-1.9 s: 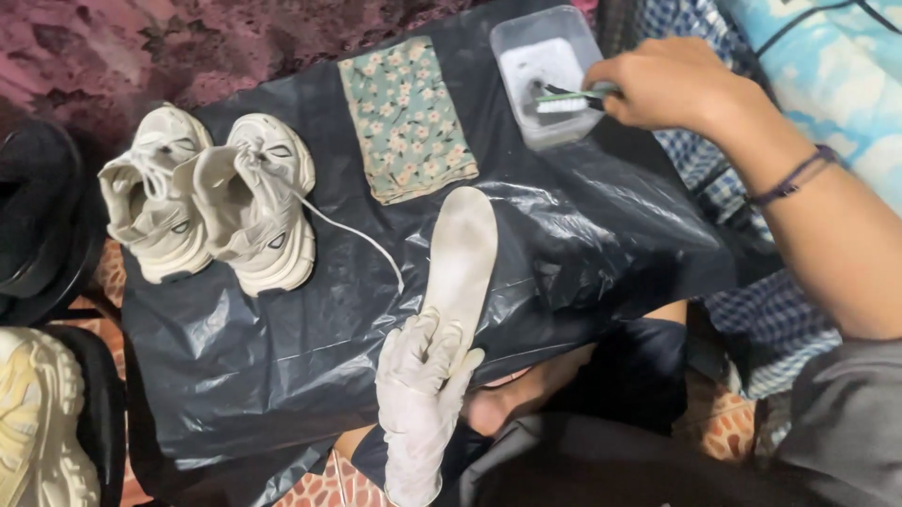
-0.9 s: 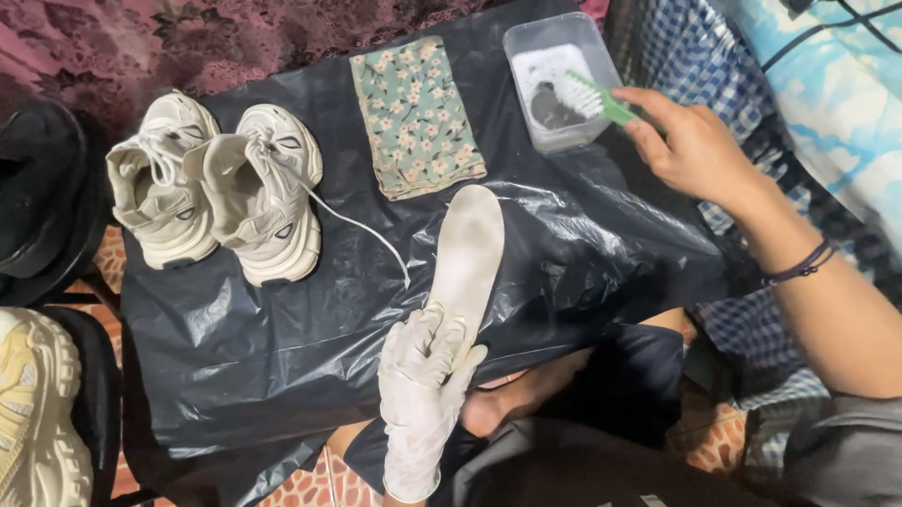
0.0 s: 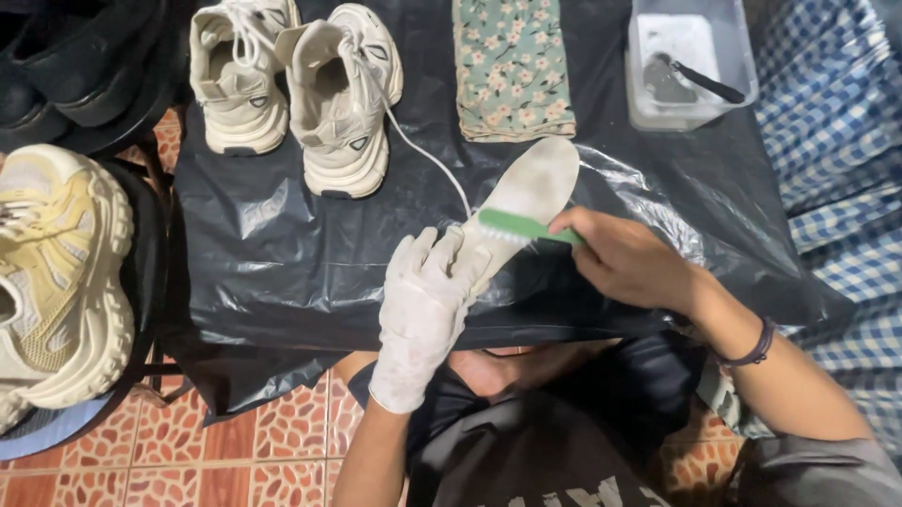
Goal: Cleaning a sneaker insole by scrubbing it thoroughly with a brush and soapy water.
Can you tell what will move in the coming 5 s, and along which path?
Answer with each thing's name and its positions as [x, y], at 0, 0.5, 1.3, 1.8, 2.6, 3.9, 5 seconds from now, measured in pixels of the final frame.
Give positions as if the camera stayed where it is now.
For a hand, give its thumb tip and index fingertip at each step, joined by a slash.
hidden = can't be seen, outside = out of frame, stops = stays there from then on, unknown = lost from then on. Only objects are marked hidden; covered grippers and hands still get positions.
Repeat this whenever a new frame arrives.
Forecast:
green scrub brush with white bristles: [538, 231] [494, 258] [486, 264] [504, 237] [495, 251] [508, 246] [551, 206]
left hand: [477, 291]/[482, 254] [489, 304]/[471, 270] [483, 309]/[473, 278] [484, 307]/[473, 275] [481, 302]/[477, 272] [492, 308]/[479, 276] [495, 309]/[483, 274]
right hand: [571, 250]/[552, 227] [504, 275]/[489, 240] [506, 292]/[488, 260] [522, 257]/[525, 260] [515, 271]/[498, 252] [521, 270]/[533, 268] [546, 220]/[565, 215]

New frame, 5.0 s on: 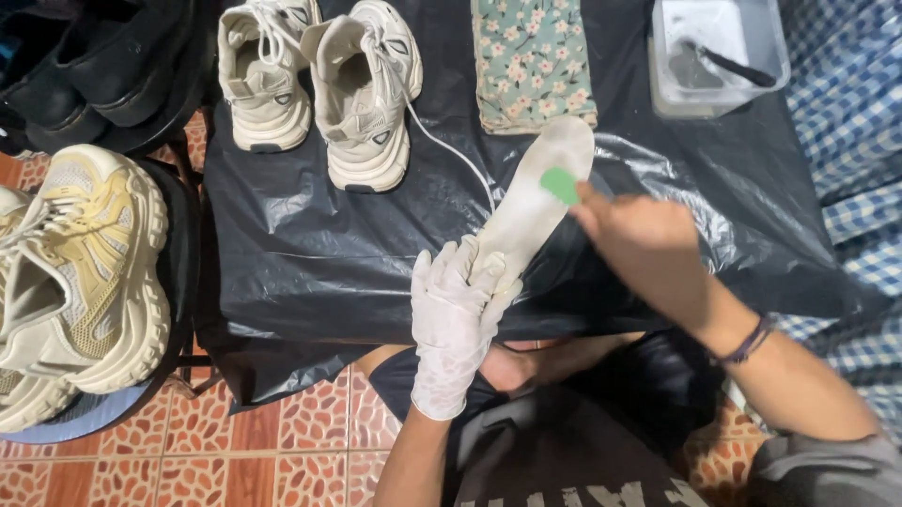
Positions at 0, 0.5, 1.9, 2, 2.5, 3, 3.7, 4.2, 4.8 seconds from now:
green scrub brush with white bristles: [575, 196] [540, 248] [580, 189] [541, 243] [549, 243] [557, 220] [540, 224] [555, 222] [570, 205]
left hand: [517, 300]/[505, 266] [515, 300]/[504, 264] [530, 309]/[502, 262] [530, 309]/[504, 264] [510, 276]/[501, 276] [517, 289]/[545, 181] [513, 300]/[539, 182] [513, 289]/[531, 176] [511, 299]/[529, 181]
right hand: [570, 210]/[589, 205] [561, 280]/[562, 267] [583, 206]/[592, 195] [551, 273]/[560, 261] [570, 258]/[550, 231] [563, 201]/[587, 199] [516, 224]/[519, 228] [534, 237]/[529, 229] [546, 223]/[551, 212]

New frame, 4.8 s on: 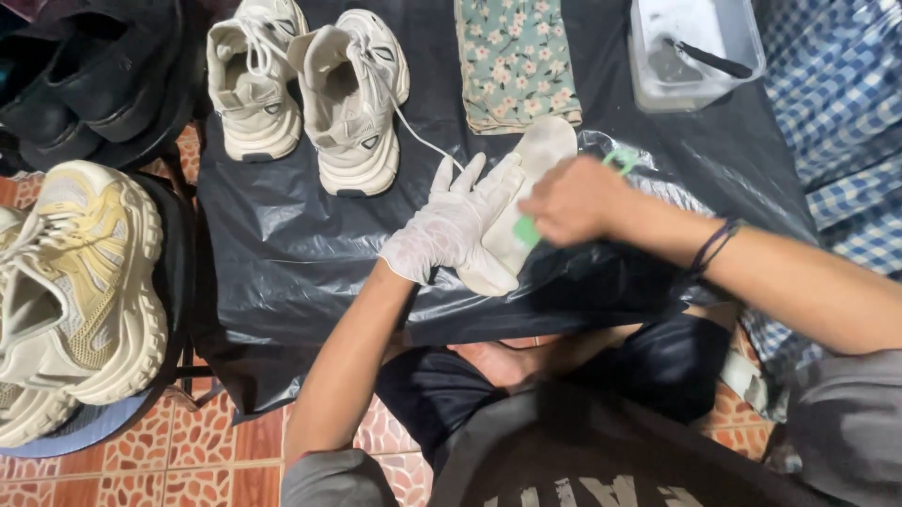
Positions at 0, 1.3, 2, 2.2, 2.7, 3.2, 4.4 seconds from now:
green scrub brush with white bristles: [560, 203] [592, 192] [556, 266] [598, 194] [582, 187] [557, 229] [565, 227]
left hand: [504, 297]/[518, 181] [508, 294]/[523, 174] [514, 299]/[524, 179] [513, 293]/[518, 177] [520, 299]/[527, 181] [524, 279]/[533, 185] [517, 295]/[537, 184]
right hand: [537, 221]/[541, 210] [563, 184]/[580, 180] [533, 251]/[547, 266] [574, 177]/[587, 173] [581, 200]/[574, 172] [562, 250]/[539, 218] [580, 255]/[566, 230]

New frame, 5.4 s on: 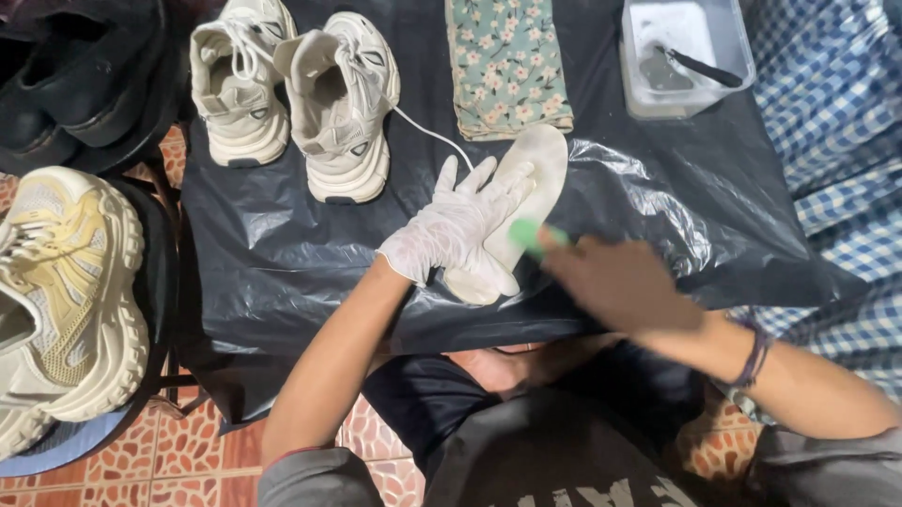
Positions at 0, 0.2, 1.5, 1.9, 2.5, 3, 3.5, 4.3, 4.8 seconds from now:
green scrub brush with white bristles: [544, 241] [569, 199] [535, 231] [547, 208] [531, 222] [552, 182] [530, 224] [541, 213] [590, 153]
left hand: [508, 297]/[527, 186] [503, 293]/[527, 184] [515, 288]/[522, 172] [517, 293]/[519, 168] [522, 295]/[518, 157] [521, 295]/[520, 160] [519, 295]/[516, 155] [524, 291]/[520, 159] [520, 284]/[516, 149]
right hand: [561, 270]/[549, 251] [573, 214]/[571, 190] [547, 252]/[544, 215] [555, 222]/[554, 186] [554, 245]/[535, 210] [558, 196]/[551, 169] [554, 247]/[525, 214] [558, 246]/[537, 214] [597, 180]/[598, 162]

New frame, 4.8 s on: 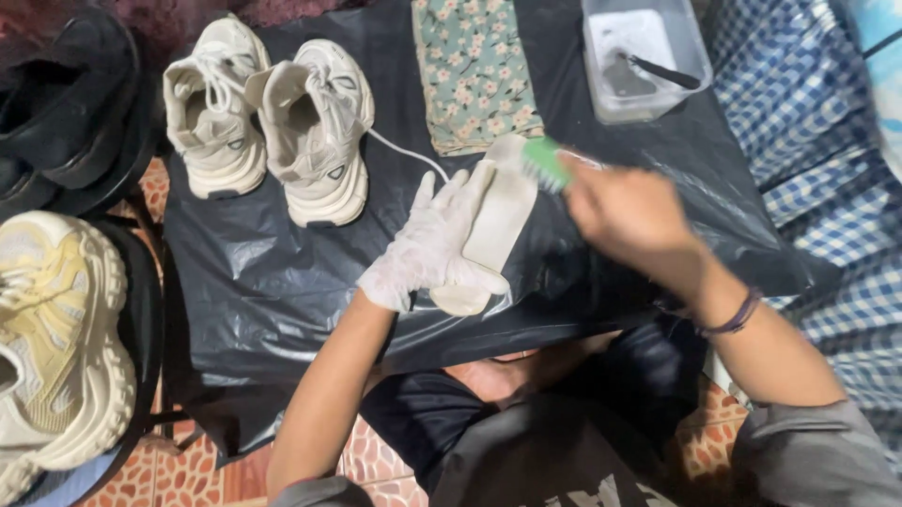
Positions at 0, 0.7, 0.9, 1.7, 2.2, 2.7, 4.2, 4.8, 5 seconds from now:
green scrub brush with white bristles: [562, 168] [670, 90] [685, 72] [689, 80] [700, 85] [677, 87] [617, 122] [491, 209] [490, 204]
white sneaker insole: [493, 224] [509, 233] [507, 232] [510, 231] [483, 240] [461, 226] [486, 244] [482, 239] [479, 238]
left hand: [502, 299]/[490, 168] [498, 338]/[486, 250] [497, 339]/[489, 245] [502, 335]/[486, 246] [479, 309]/[462, 301] [404, 285]/[422, 257] [527, 279]/[508, 225] [519, 297]/[501, 225] [516, 299]/[502, 224]
right hand: [570, 193]/[571, 175] [712, 91]/[672, 85] [716, 67]/[688, 63] [708, 107]/[697, 76] [713, 124]/[710, 75] [692, 126]/[692, 83] [644, 154]/[641, 137] [499, 218]/[503, 201] [500, 217]/[476, 198]

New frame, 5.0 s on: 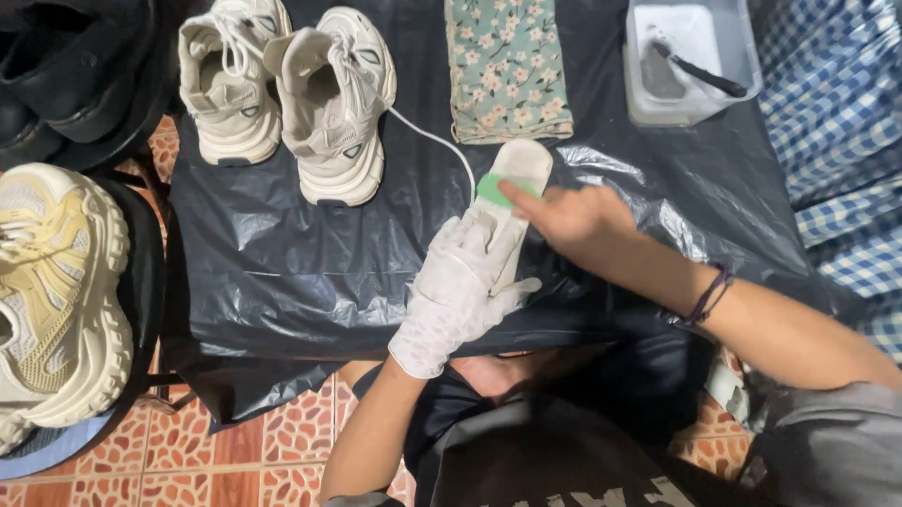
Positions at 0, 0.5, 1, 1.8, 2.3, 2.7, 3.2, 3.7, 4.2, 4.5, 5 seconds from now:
green scrub brush with white bristles: [514, 196] [531, 160] [529, 170] [525, 200] [551, 178] [548, 159] [532, 225] [558, 167] [533, 228] [541, 196] [550, 201]
left hand: [530, 297]/[524, 217] [527, 298]/[521, 227] [529, 298]/[521, 231] [532, 295]/[526, 229] [528, 299]/[521, 236] [528, 298]/[521, 232] [531, 298]/[528, 227] [530, 299]/[522, 232] [526, 301]/[524, 229] [527, 302]/[520, 236] [530, 300]/[517, 232]
right hand: [523, 210]/[499, 187] [530, 173]/[521, 153] [525, 189]/[517, 163] [532, 217]/[518, 186] [552, 202]/[556, 183] [548, 178]/[547, 145] [548, 240]/[533, 208] [559, 187]/[552, 156] [551, 211]/[545, 181] [548, 219]/[538, 189] [560, 222]/[550, 192]

